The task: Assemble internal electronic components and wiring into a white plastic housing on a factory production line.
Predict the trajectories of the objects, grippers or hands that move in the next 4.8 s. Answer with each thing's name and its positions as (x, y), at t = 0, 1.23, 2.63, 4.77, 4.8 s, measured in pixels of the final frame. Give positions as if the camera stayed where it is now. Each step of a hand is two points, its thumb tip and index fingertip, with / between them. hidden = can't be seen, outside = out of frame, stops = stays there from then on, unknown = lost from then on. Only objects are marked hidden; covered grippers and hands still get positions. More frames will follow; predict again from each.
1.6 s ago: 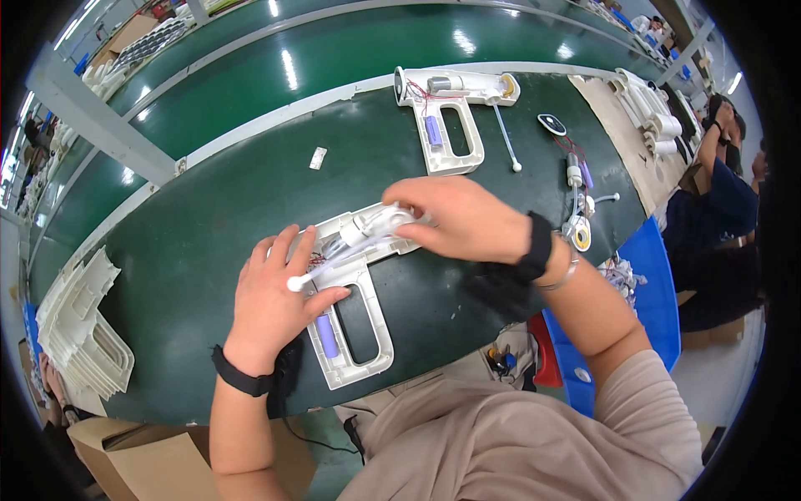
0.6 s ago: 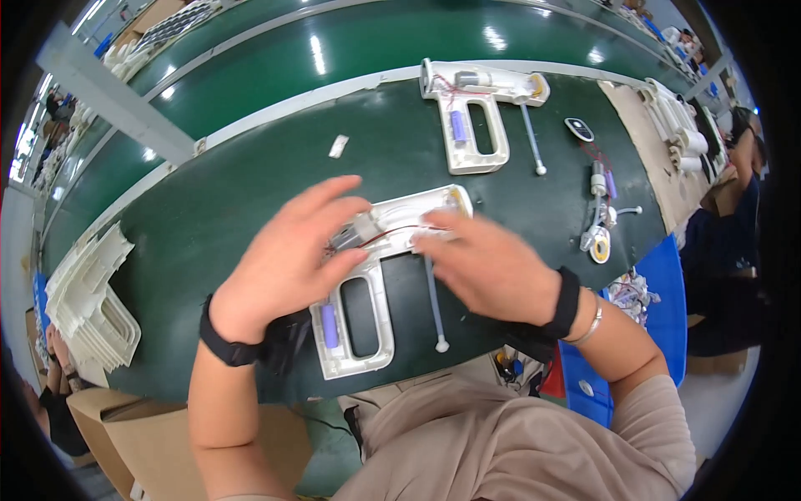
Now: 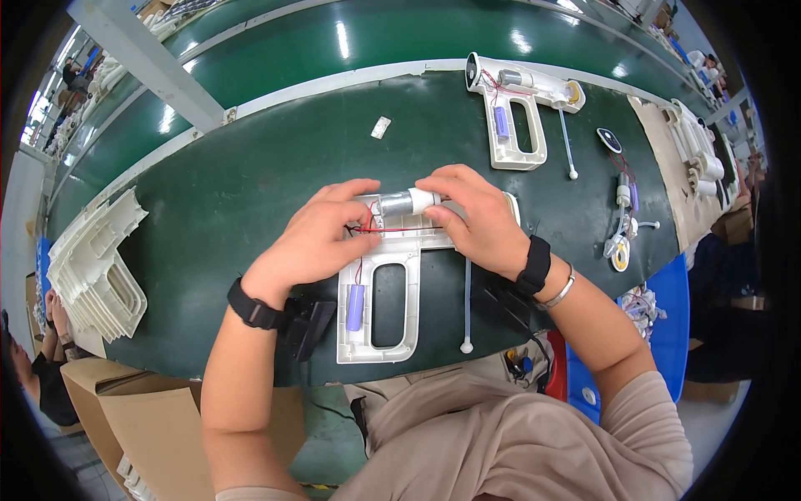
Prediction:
white plastic gun housing with electronics: (390, 244) (400, 247) (370, 98) (380, 95) (380, 95)
wired motor assembly with purple battery and tube: (623, 195) (623, 195) (623, 195) (599, 201) (601, 204)
left hand: (368, 242)/(364, 234) (405, 244)/(416, 191) (343, 179)/(318, 121) (545, 216)/(554, 168) (567, 206)/(576, 164)
right hand: (429, 214)/(426, 188) (444, 258)/(438, 251) (523, 268)/(531, 260) (597, 190)/(616, 176) (598, 193)/(615, 178)

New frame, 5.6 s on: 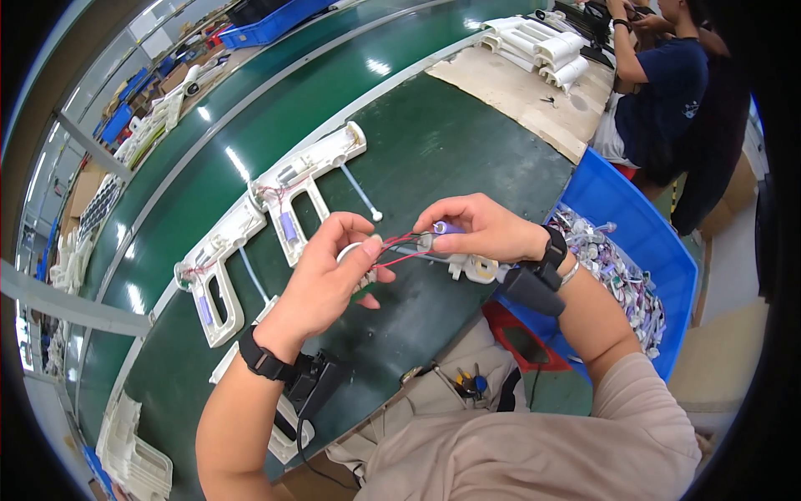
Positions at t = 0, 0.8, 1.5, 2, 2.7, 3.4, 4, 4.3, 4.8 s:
white plastic gun housing half: (260, 388) (260, 388) (260, 388) (260, 388) (223, 393) (234, 390) (238, 392) (231, 399) (245, 394)
wired motor assembly with purple battery and tube: (428, 242) (388, 303) (296, 426) (256, 371) (256, 366) (256, 366) (251, 360) (250, 363) (251, 369)
left hand: (375, 240)/(374, 233) (292, 244)/(335, 256) (169, 448)/(183, 407) (192, 408)/(201, 398) (217, 391)/(197, 385) (229, 399)/(204, 378) (265, 405)/(257, 400) (240, 420)/(234, 411) (256, 425)/(246, 414)
right hand: (437, 239)/(416, 228) (368, 382)/(352, 366) (325, 445)/(298, 415) (278, 375)/(261, 359) (273, 373)/(260, 352) (271, 373)/(257, 353) (268, 368)/(254, 347) (255, 365)/(241, 352) (253, 388)/(253, 387)

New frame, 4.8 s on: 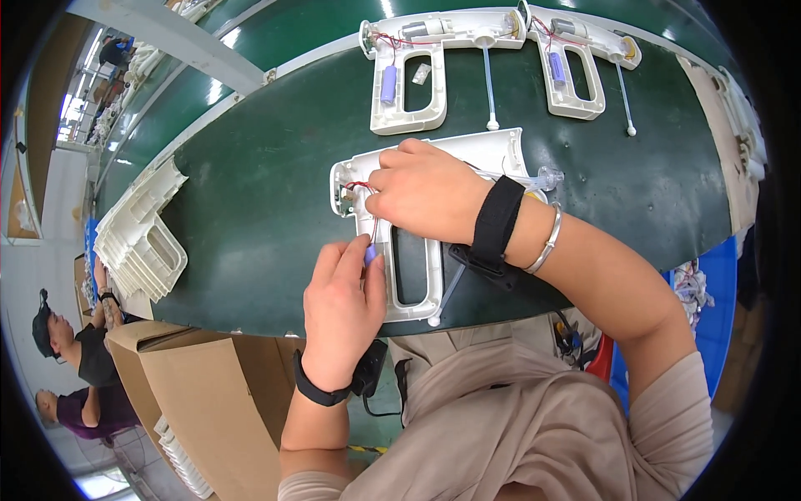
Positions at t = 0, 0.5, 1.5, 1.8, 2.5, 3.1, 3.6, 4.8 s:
white plastic gun housing half: (407, 213) (409, 212) (408, 213) (405, 212) (414, 200) (425, 200) (431, 181) (442, 212)
wired motor assembly with purple battery and tube: (407, 185) (412, 186) (437, 178) (405, 187) (412, 178) (461, 192) (460, 173) (424, 195)
left hand: (373, 261)/(368, 240) (377, 264)/(365, 251) (385, 270)/(378, 248) (375, 266)/(374, 235) (315, 288)/(303, 248) (484, 201)/(477, 170) (456, 198)/(466, 170) (417, 248)/(387, 176)
right hand: (396, 210)/(393, 208) (396, 215)/(392, 214) (383, 238)/(389, 237) (393, 213)/(389, 212) (523, 169)/(526, 140) (525, 207)/(538, 183) (488, 186)/(499, 160) (527, 155)/(550, 150)

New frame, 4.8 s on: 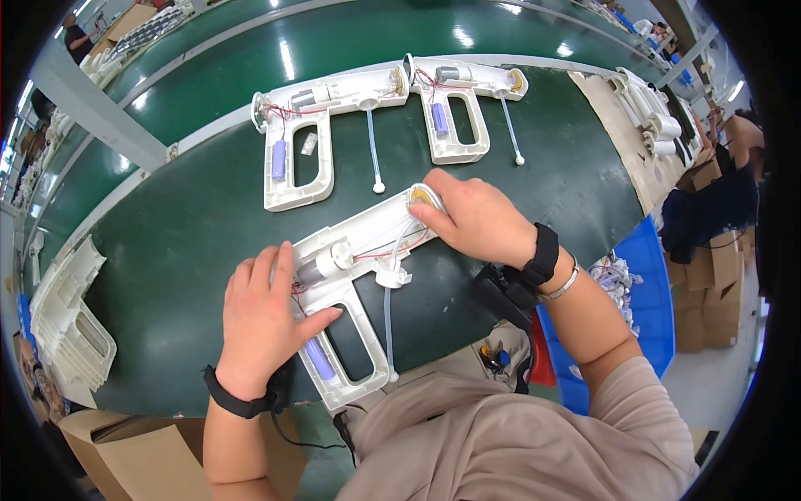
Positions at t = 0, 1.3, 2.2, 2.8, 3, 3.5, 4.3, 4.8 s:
white plastic gun housing half: (344, 276) (345, 284) (350, 284) (356, 289) (359, 284) (354, 284) (352, 292) (349, 293)
wired motor assembly with purple battery and tube: (324, 263) (361, 256) (376, 248) (383, 247) (387, 242) (382, 249) (343, 270) (341, 270)
left hand: (327, 314)/(287, 250) (352, 262)/(353, 242) (377, 255)/(363, 257) (370, 253)/(359, 258) (374, 250)/(363, 255) (372, 265)/(367, 248) (324, 306)/(315, 300) (313, 297)/(304, 274)
right hand: (417, 210)/(440, 199) (410, 245)/(408, 236) (423, 234)/(400, 218) (425, 267)/(403, 252) (423, 265)/(402, 244) (433, 278)/(407, 253) (369, 273)/(348, 252) (391, 268)/(379, 248)

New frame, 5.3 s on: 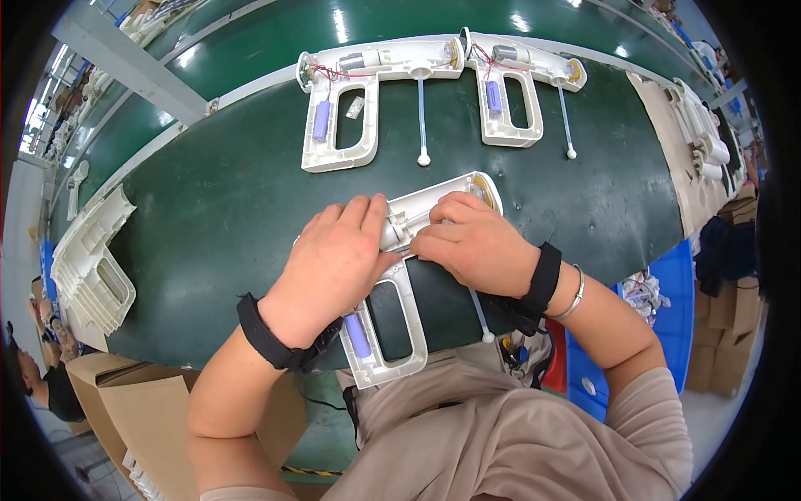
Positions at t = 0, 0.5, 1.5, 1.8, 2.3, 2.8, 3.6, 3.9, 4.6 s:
white plastic gun housing half: (383, 264) (369, 256) (348, 243) (347, 282) (230, 59) (290, 19) (305, 17) (309, 15) (322, 11)
wired motor assembly with purple battery and tube: (388, 234) (374, 231) (353, 224) (355, 264) (225, 49) (289, 13) (301, 12) (305, 10) (318, 7)
left hand: (384, 260)/(380, 200) (368, 265)/(359, 221) (362, 344)/(320, 290) (336, 370)/(289, 322) (199, 160)/(171, 124) (286, 43)/(259, 33) (299, 47)/(281, 34) (302, 48)/(287, 33) (295, 56)/(297, 30)
right hand: (435, 258)/(426, 253) (405, 269)/(400, 264) (400, 272)/(398, 264) (404, 331)/(397, 310) (529, 284)/(537, 269) (526, 284)/(532, 277) (520, 283)/(528, 270) stops

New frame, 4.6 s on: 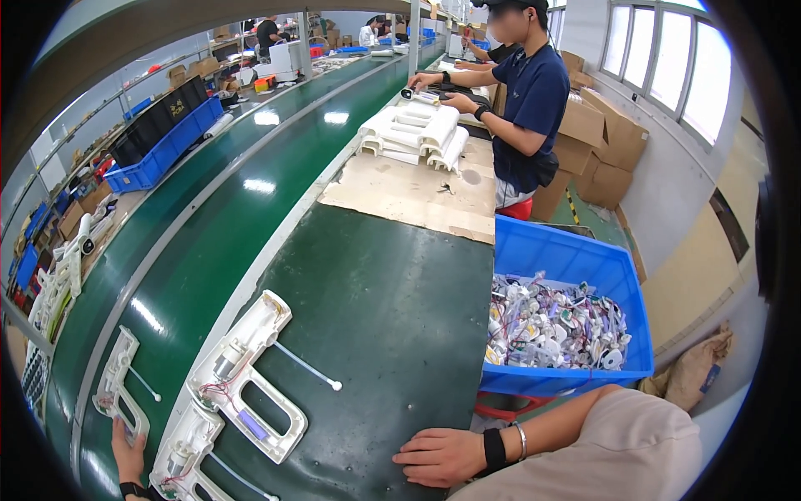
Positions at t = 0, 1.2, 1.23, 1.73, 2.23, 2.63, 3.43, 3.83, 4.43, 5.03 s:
white plastic gun housing with electronics: (188, 457) (187, 463) (183, 463) (92, 440) (97, 449) (86, 444) (103, 422) stops
white plastic gun housing with electronics: (243, 369) (243, 369) (243, 369) (243, 369) (243, 369) (243, 369) (234, 345) (230, 185) (242, 186) (266, 175)
white plastic gun housing half: (116, 380) (128, 347) stops
wired motor assembly with purple battery and tube: (111, 377) (122, 341) stops
left hand: (140, 443)/(121, 419) outside/(195, 500) outside/(191, 500) (118, 469)/(94, 467) (115, 474)/(96, 470) (98, 457)/(85, 453) (278, 383)/(220, 368) (254, 195)/(215, 200) (263, 206)/(232, 196) (309, 387)/(302, 355)
right hand: (413, 477)/(404, 468) (421, 469)/(416, 464) (420, 469)/(416, 464) (426, 467)/(420, 463) (438, 466)/(433, 462) (425, 473)/(419, 469) (430, 486)/(425, 477) (450, 380)/(449, 370) (448, 375)/(442, 363) (438, 377)/(442, 367)

